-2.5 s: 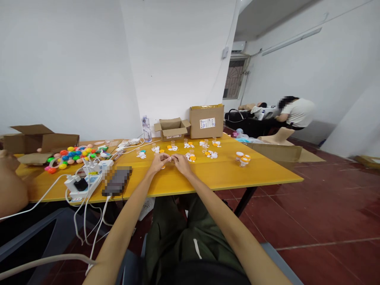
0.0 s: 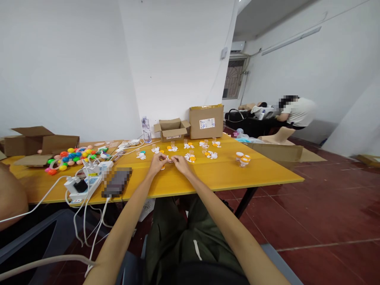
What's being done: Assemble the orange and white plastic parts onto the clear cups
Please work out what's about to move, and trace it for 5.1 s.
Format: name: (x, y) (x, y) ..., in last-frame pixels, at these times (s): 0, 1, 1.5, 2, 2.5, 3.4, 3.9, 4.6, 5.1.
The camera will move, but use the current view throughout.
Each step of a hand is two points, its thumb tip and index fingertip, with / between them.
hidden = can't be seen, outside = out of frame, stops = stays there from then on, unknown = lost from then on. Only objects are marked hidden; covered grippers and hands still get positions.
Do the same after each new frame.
small clear cup: hidden hidden hidden hidden hidden (163, 159) (156, 158) stops
left hand: (172, 160)/(166, 160) (172, 161)/(169, 162) (170, 161)/(169, 163) (170, 160)/(169, 162) (165, 159)/(168, 160) (164, 157)/(166, 156) (157, 157)/(155, 153) (160, 159)/(159, 156) (162, 157)/(160, 158)
right hand: (170, 159)/(167, 163) (169, 162)/(168, 162) (169, 163)/(168, 163) (168, 160)/(168, 164) (172, 159)/(171, 162) (170, 167)/(167, 166) (191, 169)/(189, 169) (200, 154)/(199, 152) (210, 153)/(208, 155)

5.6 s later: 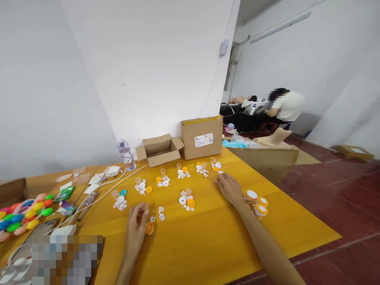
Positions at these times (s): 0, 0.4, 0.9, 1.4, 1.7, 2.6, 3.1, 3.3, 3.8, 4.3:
pile of white and orange parts with clear cup: (187, 200) (187, 200) (187, 200) (186, 200) (187, 198) (197, 190) (199, 193) (201, 193) (205, 189) (203, 195)
right hand: (217, 180)/(216, 181) (215, 180)/(216, 181) (207, 186)/(202, 180) (176, 205)/(176, 191) (176, 200)/(177, 195) (184, 193)/(185, 187) (181, 202)/(182, 197) (180, 204)/(181, 201) (193, 191)/(190, 192) (194, 207)/(189, 204)

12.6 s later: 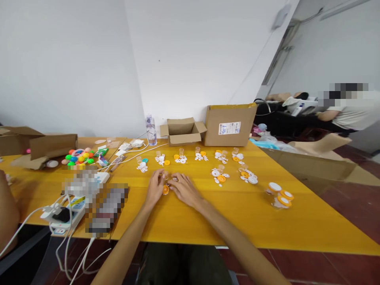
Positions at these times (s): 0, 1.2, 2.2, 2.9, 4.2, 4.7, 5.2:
orange plastic lid: (166, 190) (166, 190) (173, 183) (177, 178) (175, 171) (183, 170) (185, 172)
white plastic disc: hidden hidden hidden hidden (184, 186) (187, 194) (188, 191)
small clear cup: (163, 177) (186, 168) hidden (192, 168) stops
bunch of small white plastic parts: (172, 180) hidden hidden (197, 175) stops
left hand: (165, 174)/(166, 172) (186, 168)/(183, 169) (177, 191)/(177, 184) (182, 182)/(182, 176) (177, 170)/(174, 173) (186, 174)/(185, 174) (183, 174)/(186, 173)
right hand: (171, 187)/(166, 186) (191, 176)/(187, 178) (189, 170)/(188, 165) (179, 176)/(181, 176) (186, 186)/(182, 183) (185, 200)/(184, 192) (185, 195)/(184, 188)

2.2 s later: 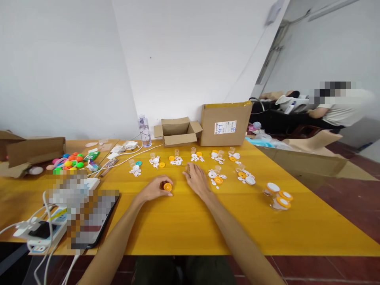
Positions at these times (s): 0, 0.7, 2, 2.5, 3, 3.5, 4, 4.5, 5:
orange plastic lid: (168, 187) (172, 182) (170, 174) (179, 173) stops
white plastic disc: hidden hidden (179, 190) (182, 200) (183, 195) (184, 188) (183, 189) stops
left hand: (173, 195)/(172, 188) (177, 186)/(177, 179) (172, 174)/(169, 177) (182, 177)/(181, 177) (179, 177)/(181, 176) (179, 188)/(184, 189) (179, 190)/(182, 192) (178, 193)/(181, 192) (179, 195)/(182, 194)
right hand: (185, 172)/(184, 167) (173, 180)/(176, 179) (181, 190)/(178, 187) (180, 207)/(179, 196) (180, 200)/(180, 192) (179, 193)/(181, 186) (178, 194)/(179, 188) (178, 196)/(178, 190) (178, 196)/(178, 191)

